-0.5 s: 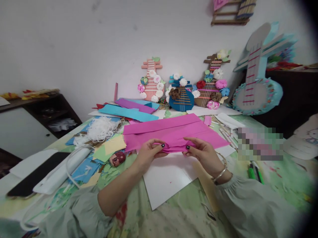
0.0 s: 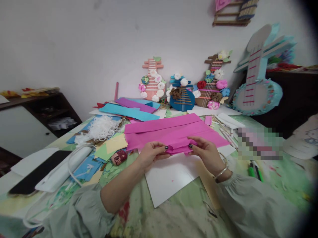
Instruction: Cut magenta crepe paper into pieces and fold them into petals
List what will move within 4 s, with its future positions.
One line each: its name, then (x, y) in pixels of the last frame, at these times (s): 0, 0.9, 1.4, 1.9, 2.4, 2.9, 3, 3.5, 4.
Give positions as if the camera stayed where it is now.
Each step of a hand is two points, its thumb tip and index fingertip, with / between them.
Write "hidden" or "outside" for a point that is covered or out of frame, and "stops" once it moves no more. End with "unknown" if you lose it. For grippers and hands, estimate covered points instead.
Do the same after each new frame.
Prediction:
small folded magenta crepe paper piece: (177, 146) (176, 148) (176, 153) (176, 153) (178, 151) (177, 147) (176, 147) (176, 151) (171, 152)
left hand: (169, 148)/(166, 147) (171, 145)/(169, 144) (176, 153)/(173, 152) (174, 155)/(174, 149) (168, 152)/(173, 148) (170, 147)/(170, 139) (171, 147)/(169, 138) (172, 150)/(168, 146) (175, 155)/(174, 152)
right hand: (189, 146)/(188, 138) (188, 147)/(186, 141) (182, 154)/(179, 149) (183, 154)/(179, 150) (191, 153)/(186, 150) (185, 152)/(181, 144) (185, 152)/(180, 145) (178, 158)/(175, 155) (176, 160)/(175, 161)

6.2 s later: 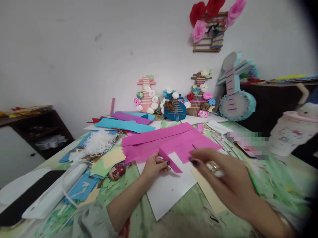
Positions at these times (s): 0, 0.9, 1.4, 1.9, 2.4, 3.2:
small folded magenta crepe paper piece: (170, 161) (175, 161) (172, 157) (173, 160) (174, 126) (169, 124)
left hand: (172, 162)/(167, 157) (168, 156)/(165, 155) (166, 153)/(164, 151) (166, 155)/(164, 156) (168, 156)/(166, 158) (169, 160)/(169, 162)
right hand: (192, 168)/(187, 159) (184, 170)/(183, 169) (182, 163)/(182, 163) (182, 165)/(183, 165) (179, 123)/(180, 124) (178, 118)/(180, 117)

